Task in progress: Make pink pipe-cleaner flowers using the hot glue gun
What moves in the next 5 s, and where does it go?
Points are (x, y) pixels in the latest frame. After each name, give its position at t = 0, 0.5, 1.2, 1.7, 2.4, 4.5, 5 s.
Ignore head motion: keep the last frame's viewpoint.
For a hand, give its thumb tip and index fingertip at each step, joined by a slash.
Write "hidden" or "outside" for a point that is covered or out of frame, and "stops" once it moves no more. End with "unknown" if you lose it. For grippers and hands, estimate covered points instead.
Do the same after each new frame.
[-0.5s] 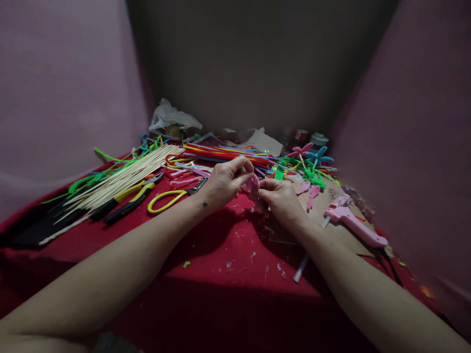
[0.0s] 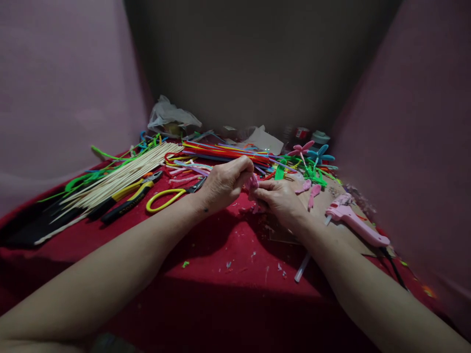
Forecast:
pink pipe-cleaner petal cluster: (252, 182) (253, 182) (251, 181) (252, 181) (270, 165) (252, 175) (253, 174)
left hand: (251, 174)/(251, 179) (254, 174)/(254, 175) (249, 172)/(248, 177) (250, 172)/(248, 176) (261, 184)/(258, 188) (248, 183)/(238, 189) (304, 138)/(298, 126)
right hand: (252, 193)/(252, 200) (254, 187)/(249, 196) (252, 188)/(252, 198) (251, 189)/(254, 200) (265, 174)/(262, 178) unknown

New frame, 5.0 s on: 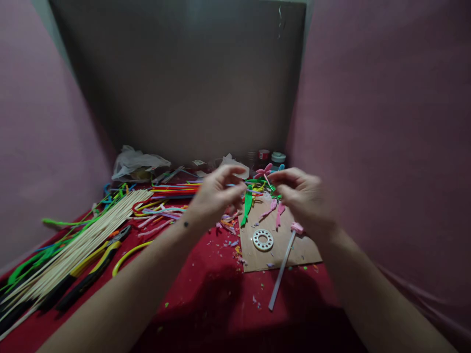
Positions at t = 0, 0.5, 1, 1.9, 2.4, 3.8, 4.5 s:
pink pipe-cleaner petal: (272, 206) (272, 206) (269, 206) (262, 207) (251, 212) (291, 263) (287, 253)
pink hot glue gun: (297, 228) (297, 228) (297, 228) (297, 228) (297, 228) (293, 217) (293, 217)
left hand: (244, 186)/(241, 173) (243, 183)/(241, 183) (268, 208)/(271, 210) (264, 214)/(256, 223) (250, 220)/(242, 229) (287, 281)/(283, 288) (288, 276)/(290, 284)
right hand: (282, 183)/(274, 178) (293, 184)/(285, 180) (293, 180)/(290, 181) (263, 202)/(261, 209) (254, 203)/(252, 207) (292, 231)/(296, 212) (288, 232)/(298, 208)

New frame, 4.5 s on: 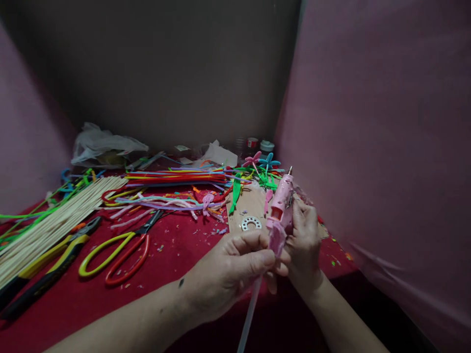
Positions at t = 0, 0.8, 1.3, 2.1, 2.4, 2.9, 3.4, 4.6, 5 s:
pink pipe-cleaner petal: (277, 238) (272, 234) (186, 178) (195, 189) stops
pink hot glue gun: (283, 204) (276, 198) (246, 162) (239, 194) stops
left hand: (280, 260)/(281, 268) (276, 251)/(280, 257) (195, 187)/(195, 192) (197, 201)/(193, 207) stops
right hand: (278, 219)/(288, 195) (273, 212)/(279, 194) (238, 177)/(233, 177) (226, 205)/(230, 217) (226, 206)/(229, 218) (227, 208)/(234, 221) stops

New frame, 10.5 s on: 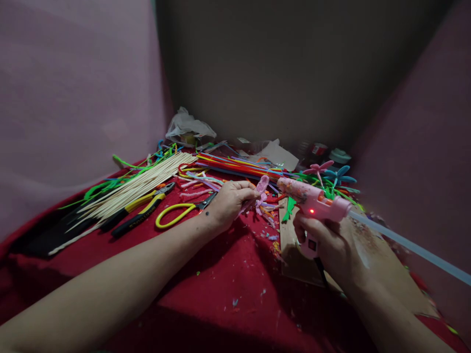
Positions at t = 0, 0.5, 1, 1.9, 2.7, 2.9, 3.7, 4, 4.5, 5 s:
pink pipe-cleaner petal: (262, 184) (260, 181) (260, 181) (260, 181) (265, 186) (276, 194) (281, 201) (281, 202) (278, 192) (279, 193)
pink pipe-cleaner petal: hidden hidden hidden hidden (335, 216) (335, 216) (332, 214) (323, 207) (305, 194) (297, 198)
pink hot glue gun: (315, 205) (310, 208) (310, 207) (310, 209) (372, 221) (379, 250) (382, 265) stops
left hand: (260, 196)/(257, 202) (258, 192)/(255, 198) (258, 192)/(255, 199) (258, 192)/(254, 198) (263, 199)/(259, 205) (273, 205)/(267, 212) (281, 212)/(274, 219) (284, 214)/(274, 222) (281, 202)/(272, 211) (279, 204)/(271, 211)
right hand: (300, 219)/(305, 236) (295, 222)/(306, 239) (296, 222)/(305, 240) (296, 224)/(305, 239) (354, 228)/(350, 225) (373, 258)/(372, 254) (335, 220)/(331, 216) (331, 212)/(327, 211) (304, 199)/(306, 200) (294, 200)/(298, 204)

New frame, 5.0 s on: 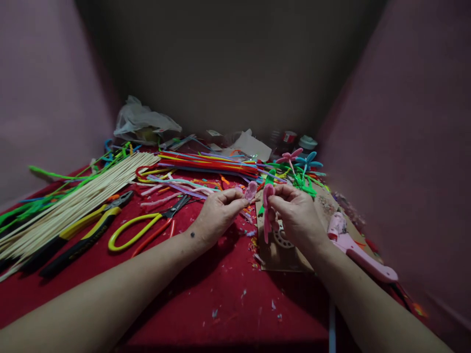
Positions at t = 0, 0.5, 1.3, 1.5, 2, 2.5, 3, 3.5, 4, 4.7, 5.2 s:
pink pipe-cleaner petal: (251, 190) (255, 196) (255, 198) (257, 198) (256, 198) (256, 198) (258, 199) (258, 199) (258, 198) stops
left hand: (252, 202)/(244, 211) (252, 206)/(249, 217) (248, 209)/(247, 218) (249, 209)/(250, 218) (249, 209)/(250, 218) (248, 211)/(251, 220) (254, 212)/(254, 221) (256, 212)/(257, 222) (258, 210)/(258, 220) (254, 207)/(256, 218) (253, 206)/(258, 212)
right hand: (266, 197)/(270, 200) (267, 201)/(271, 205) (267, 205)/(267, 206) (268, 204)/(268, 204) (265, 206)/(268, 204) (265, 205)/(268, 205) (264, 204)/(268, 204) (264, 204)/(267, 203) (263, 205)/(267, 202) (257, 206)/(257, 212) (255, 211)/(249, 212)

